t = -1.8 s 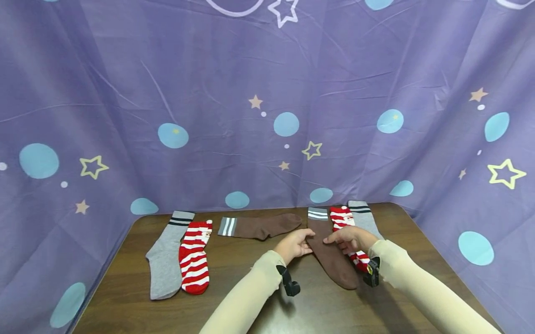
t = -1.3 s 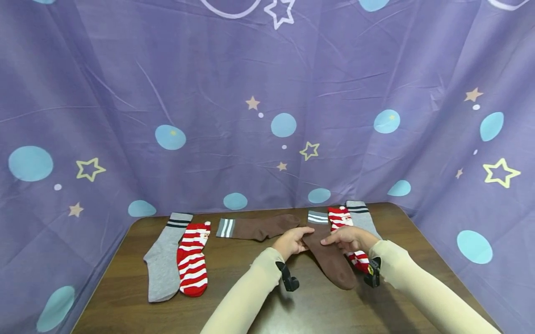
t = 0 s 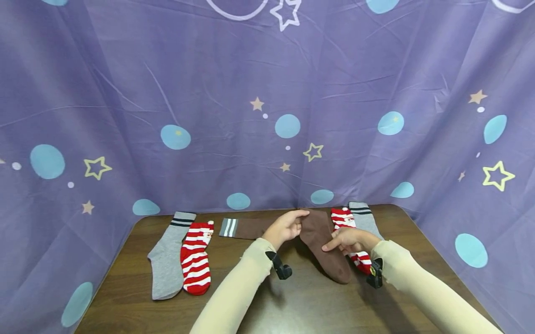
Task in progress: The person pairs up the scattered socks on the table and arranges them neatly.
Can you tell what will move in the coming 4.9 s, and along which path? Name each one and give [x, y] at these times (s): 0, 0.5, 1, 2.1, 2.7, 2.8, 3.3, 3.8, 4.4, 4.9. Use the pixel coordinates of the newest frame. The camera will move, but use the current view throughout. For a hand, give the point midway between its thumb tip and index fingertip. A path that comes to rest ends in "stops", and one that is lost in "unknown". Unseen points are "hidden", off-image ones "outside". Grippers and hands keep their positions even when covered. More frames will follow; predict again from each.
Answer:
brown sock with striped cuff: [317, 231] [309, 221] [301, 217] [289, 215] [285, 214] [284, 214] [283, 214] [283, 220] stops
left hand: [304, 214] [291, 203] [279, 198] [258, 199] [253, 198] [251, 198] [242, 199] [242, 205] [244, 209] [239, 211]
right hand: [321, 248] [317, 240] [316, 234] [318, 217] [309, 212] [309, 212] [310, 212] [308, 208] [309, 205] [312, 206]

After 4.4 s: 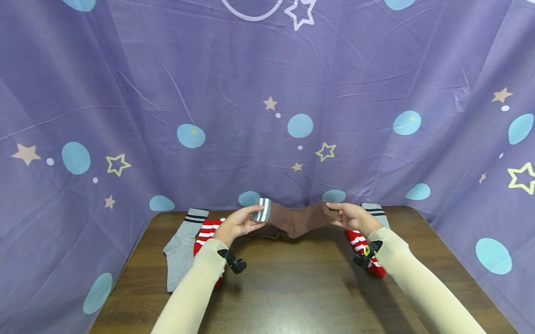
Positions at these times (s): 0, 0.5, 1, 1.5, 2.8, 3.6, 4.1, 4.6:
brown sock with striped cuff: [295, 221] [295, 220] [292, 222] [289, 223] [286, 222] [282, 219] [278, 219] [277, 219]
left hand: [256, 208] [251, 210] [244, 213] [241, 213] [237, 209] [233, 206] stops
right hand: [321, 205] [324, 206] [320, 206] [319, 206] [317, 209] [314, 204] [310, 204] [310, 203]

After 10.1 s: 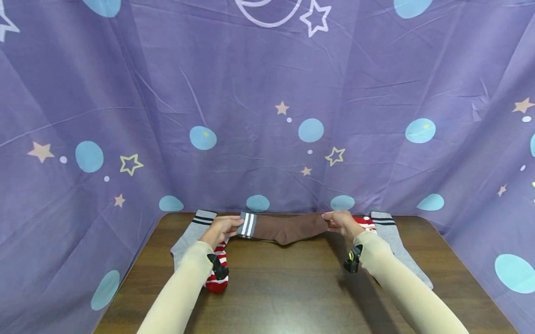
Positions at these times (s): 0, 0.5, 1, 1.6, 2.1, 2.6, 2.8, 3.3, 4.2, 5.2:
left hand: [237, 221] [239, 221] [241, 221] [240, 224] [237, 225] [240, 225] [237, 227] [236, 228] [231, 230] [231, 231]

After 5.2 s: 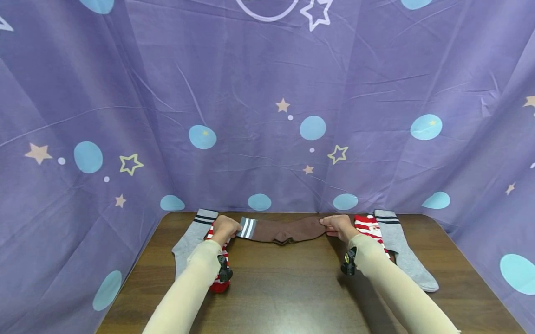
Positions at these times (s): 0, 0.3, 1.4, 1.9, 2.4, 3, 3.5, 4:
left hand: [233, 230] [233, 231] [239, 230] [239, 229] [239, 229] [239, 226] [229, 219] [216, 217]
right hand: [314, 222] [314, 225] [319, 221] [321, 223] [320, 223] [325, 221] [324, 216] [306, 210]

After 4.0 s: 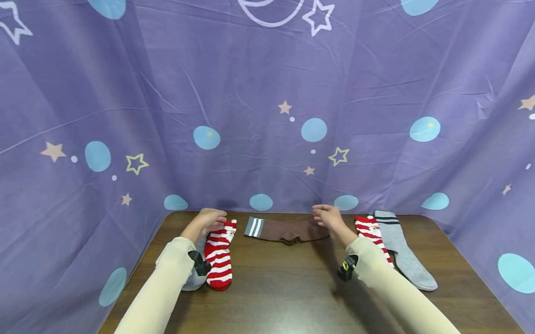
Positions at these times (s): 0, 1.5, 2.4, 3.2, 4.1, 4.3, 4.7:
left hand: [219, 216] [203, 229] [204, 234] [203, 239] [212, 245] stops
right hand: [307, 209] [250, 249] [233, 261] [232, 262] [228, 264] stops

